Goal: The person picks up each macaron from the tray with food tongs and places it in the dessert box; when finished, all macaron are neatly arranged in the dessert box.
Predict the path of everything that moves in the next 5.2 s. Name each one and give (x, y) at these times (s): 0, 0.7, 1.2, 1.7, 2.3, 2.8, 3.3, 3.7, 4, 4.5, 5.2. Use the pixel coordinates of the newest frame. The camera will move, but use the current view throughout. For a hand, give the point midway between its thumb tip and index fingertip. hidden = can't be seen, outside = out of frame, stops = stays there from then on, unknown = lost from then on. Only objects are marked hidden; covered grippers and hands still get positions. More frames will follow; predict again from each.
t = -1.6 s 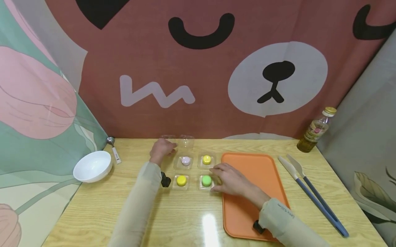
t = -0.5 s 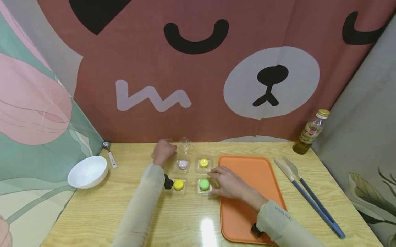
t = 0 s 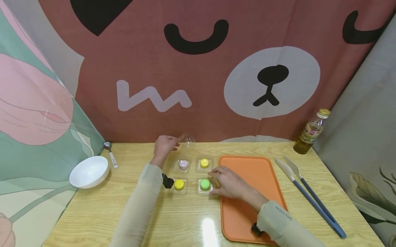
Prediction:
clear plastic dome lid: (187, 142) (202, 138) (210, 141) (216, 141) (214, 145) (211, 146) (209, 155) (209, 163) (209, 165) (207, 175) (206, 183)
left hand: (181, 141) (193, 140) (201, 143) (208, 146) (209, 145) (205, 145) (205, 154) (205, 162) (205, 167) (203, 174) (203, 183)
right hand: (210, 184) (211, 183) (220, 148) (223, 142) (222, 141) (219, 147) (217, 156) (217, 163) (217, 165) (214, 174) (214, 183)

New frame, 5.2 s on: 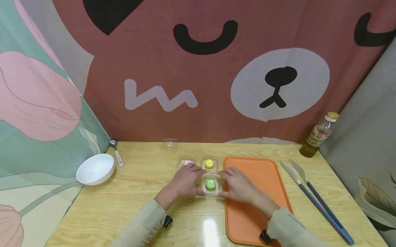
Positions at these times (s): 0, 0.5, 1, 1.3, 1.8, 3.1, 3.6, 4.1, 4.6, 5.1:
left hand: (208, 183) (208, 184) (207, 184) (207, 185) (207, 185) (157, 148) (163, 150) (163, 149) (163, 148) (168, 147)
right hand: (219, 184) (219, 185) (218, 185) (218, 185) (218, 184) (191, 184) stops

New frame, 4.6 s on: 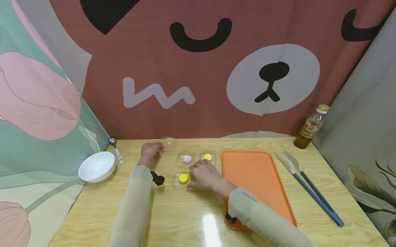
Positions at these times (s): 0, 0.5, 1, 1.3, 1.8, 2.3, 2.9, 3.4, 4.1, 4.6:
clear plastic dome lid: (169, 143) (173, 139) (177, 143) (180, 145) (187, 153) (186, 155) (185, 157) (184, 162) (181, 171) (181, 177)
left hand: (162, 144) (167, 143) (173, 148) (174, 149) (181, 154) (181, 151) (182, 156) (180, 160) (178, 171) (178, 175)
right hand: (189, 178) (189, 178) (189, 177) (192, 158) (195, 148) (194, 149) (190, 155) (190, 161) (187, 170) (187, 175)

